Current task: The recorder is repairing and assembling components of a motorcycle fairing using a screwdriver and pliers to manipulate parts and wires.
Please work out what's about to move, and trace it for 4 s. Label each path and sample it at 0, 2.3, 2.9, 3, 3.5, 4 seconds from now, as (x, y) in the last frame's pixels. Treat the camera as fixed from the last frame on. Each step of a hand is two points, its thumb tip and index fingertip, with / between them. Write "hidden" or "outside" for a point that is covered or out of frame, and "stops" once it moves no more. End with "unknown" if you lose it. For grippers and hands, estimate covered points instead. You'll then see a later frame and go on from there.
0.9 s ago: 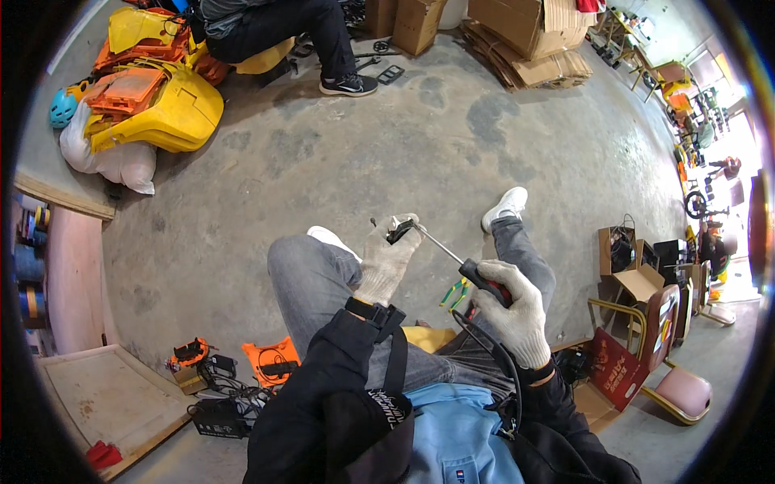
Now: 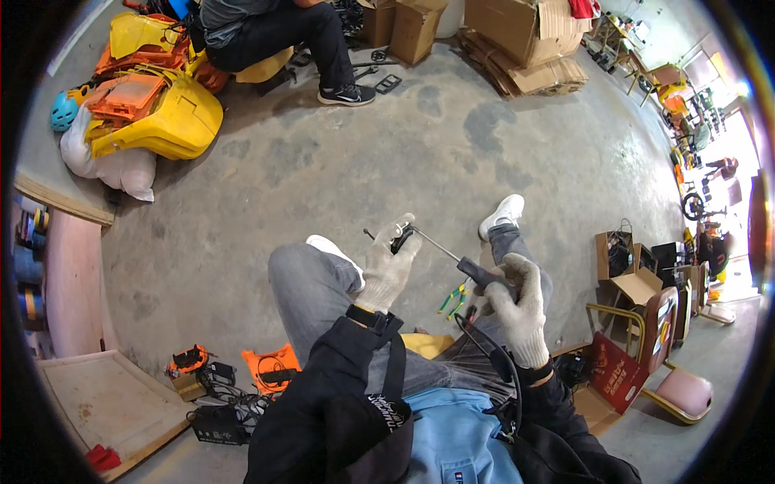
black and red screwdriver: (466, 266) (462, 257) stops
right hand: (495, 287)/(507, 259) (493, 269)/(512, 242) (487, 276)/(512, 240) (483, 274)/(512, 239) (485, 270)/(513, 237) (483, 273)/(507, 241)

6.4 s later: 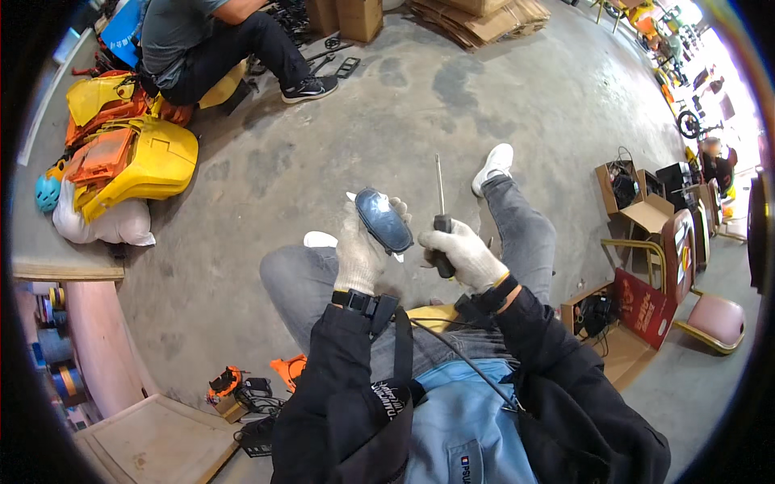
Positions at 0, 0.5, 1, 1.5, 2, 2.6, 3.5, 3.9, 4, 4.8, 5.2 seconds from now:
black oval lamp with metal bracket and wire: (383, 221) (403, 212) (407, 215) (415, 214) (440, 199) (421, 208) (292, 202) (212, 363) (247, 399) (339, 420) (315, 441)
black and red screwdriver: (442, 221) (449, 224) (446, 227) (446, 231) (472, 233) (458, 241) (515, 207) (496, 204) (492, 200) (472, 204) (471, 206)
left hand: (346, 202)/(381, 196) (374, 204)/(400, 202) (398, 221)/(401, 221) (401, 220)/(407, 214) (391, 217)/(392, 210) (418, 217)/(422, 208) (270, 193)/(296, 185) (223, 368)/(211, 357) (253, 402)/(252, 397) (348, 422)/(347, 420) (335, 437)/(338, 437)
right hand: (423, 240)/(422, 240) (430, 229)/(421, 225) (429, 233)/(422, 222) (433, 230)/(423, 235) (467, 210)/(451, 210) (440, 233)/(443, 205) (507, 189)/(502, 196) (488, 186)/(482, 191) (483, 182)/(476, 188) (453, 188)/(454, 194) (450, 190)/(447, 196)

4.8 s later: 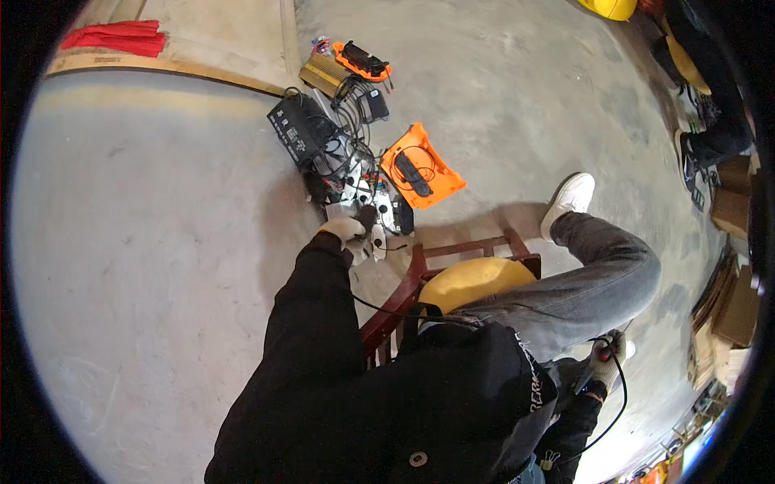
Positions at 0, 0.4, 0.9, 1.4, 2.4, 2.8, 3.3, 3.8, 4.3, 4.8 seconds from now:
black oval lamp with metal bracket and wire: (363, 220) (321, 191) (318, 189) (319, 187) hidden hidden hidden hidden hidden hidden
black and red screwdriver: (609, 348) (606, 346) (604, 348) (599, 352) (624, 355) (631, 357) (619, 385) (621, 374) (620, 360) (613, 364)
orange fairing panel with black lamp and cable: (420, 169) (420, 169) (420, 169) (423, 168) (547, 122) (751, 253) (636, 404) (636, 395) (639, 384) (643, 390)
left hand: (365, 233)/(363, 226) (335, 216)/(334, 217) (317, 204)/(320, 207) (402, 194)/(398, 187) (504, 87)/(495, 101) unknown
right hand: (623, 332)/(618, 332) (621, 328)/(615, 324) (616, 330)/(613, 327) (616, 331)/(612, 329) (620, 349)/(624, 344) (643, 355)/(641, 340) (631, 390)/(633, 368) (633, 376)/(627, 354) (624, 353)/(615, 347) (622, 357)/(617, 352)

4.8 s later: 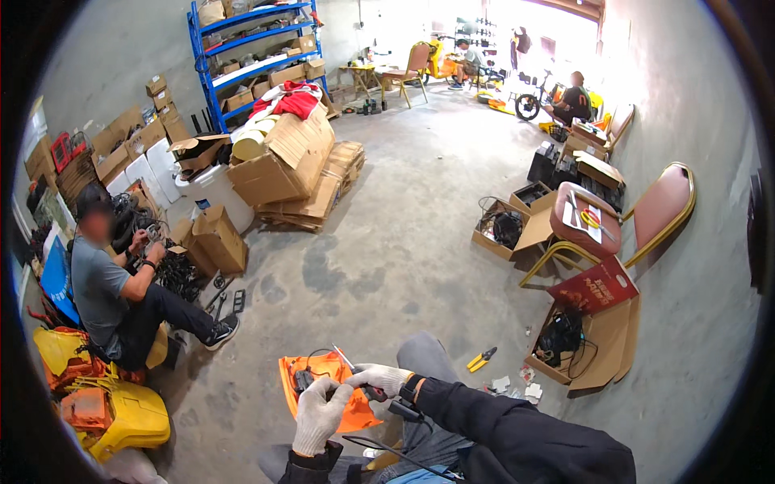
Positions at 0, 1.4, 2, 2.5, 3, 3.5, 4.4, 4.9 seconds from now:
black and red screwdriver: (361, 376) (366, 363) (357, 371) (376, 364) (420, 387) (434, 397) stops
orange fairing panel with black lamp and cable: (325, 390) (335, 377) (329, 393) (280, 387) (284, 401) (295, 408) (284, 386) (289, 374)
green-handled screwdriver: hidden hidden hidden hidden hidden hidden (390, 352) (310, 351)
left hand: (348, 389)/(341, 395) (287, 405)/(290, 399) (314, 421)/(323, 414) (274, 410)/(278, 402) (277, 420)/(278, 412) (284, 427)/(282, 427) (283, 410)/(283, 398) (284, 400)/(286, 389)
right hand: (346, 382)/(350, 384) (356, 370)/(356, 361) (349, 383)/(345, 373) (368, 350)/(370, 353) (411, 378)/(418, 376) (446, 389)/(455, 381) (383, 353)/(385, 350) (320, 362)/(310, 345)

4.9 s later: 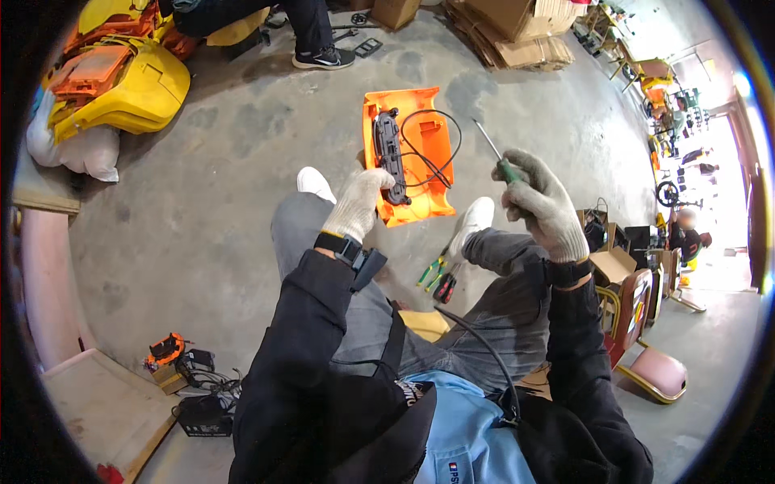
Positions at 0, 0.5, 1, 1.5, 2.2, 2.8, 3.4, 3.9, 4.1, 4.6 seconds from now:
orange fairing panel with black lamp and cable: (408, 155) (390, 177) (396, 178) (380, 170) (384, 165) (386, 168) stops
green-handled screwdriver: (506, 167) (450, 176) (442, 184) (431, 186) (431, 193) (432, 197) (427, 195) stops
left hand: (387, 177)/(396, 167) (369, 195)/(366, 175) (379, 196)/(380, 170) (364, 190)/(357, 170) (367, 191)/(362, 166) (371, 189)/(363, 162) (371, 191)/(362, 178) (371, 194)/(360, 180) (372, 192)/(361, 178) (375, 192)/(364, 173)
right hand: (513, 190)/(504, 161) (470, 188)/(463, 175) (455, 191)/(453, 178) (445, 194)/(443, 184) (443, 197)/(439, 188) (448, 196)/(435, 208) (447, 196)/(439, 202) (450, 192)/(446, 191) (447, 191)/(448, 185) (451, 183)/(444, 185)

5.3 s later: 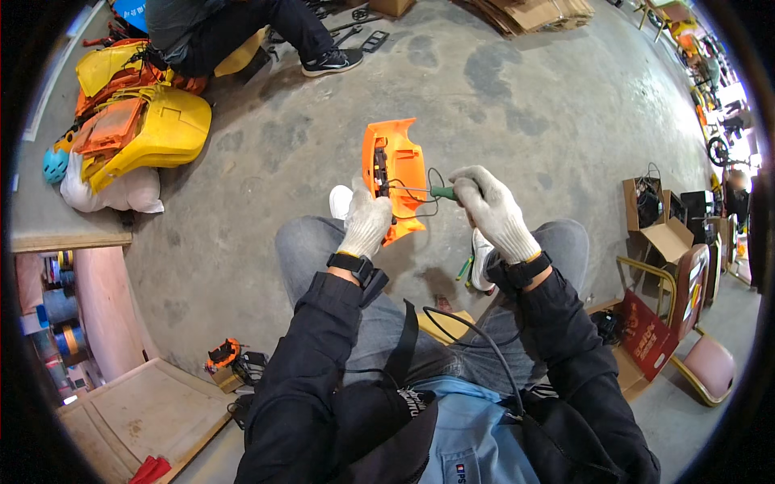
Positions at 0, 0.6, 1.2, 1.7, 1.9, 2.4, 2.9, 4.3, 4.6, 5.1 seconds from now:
orange fairing panel with black lamp and cable: (394, 179) (394, 179) (399, 177) (402, 177) (403, 177) (400, 177) (400, 179) (429, 182) stops
left hand: (385, 203)/(374, 190) (385, 202)/(371, 184) (399, 200)/(389, 176) (403, 188)/(387, 178) (399, 191)/(384, 181) (398, 189)/(381, 182) (400, 186)/(381, 181) (420, 196)/(408, 188) (420, 194)/(408, 185) (426, 194)/(409, 181)
right hand: (459, 188)/(459, 181) (463, 187)/(460, 178) (467, 181)/(464, 170) (465, 182)/(468, 168) (467, 179)/(469, 160) (465, 182)/(461, 167) (462, 184)/(461, 170) (421, 189)/(431, 193) stops

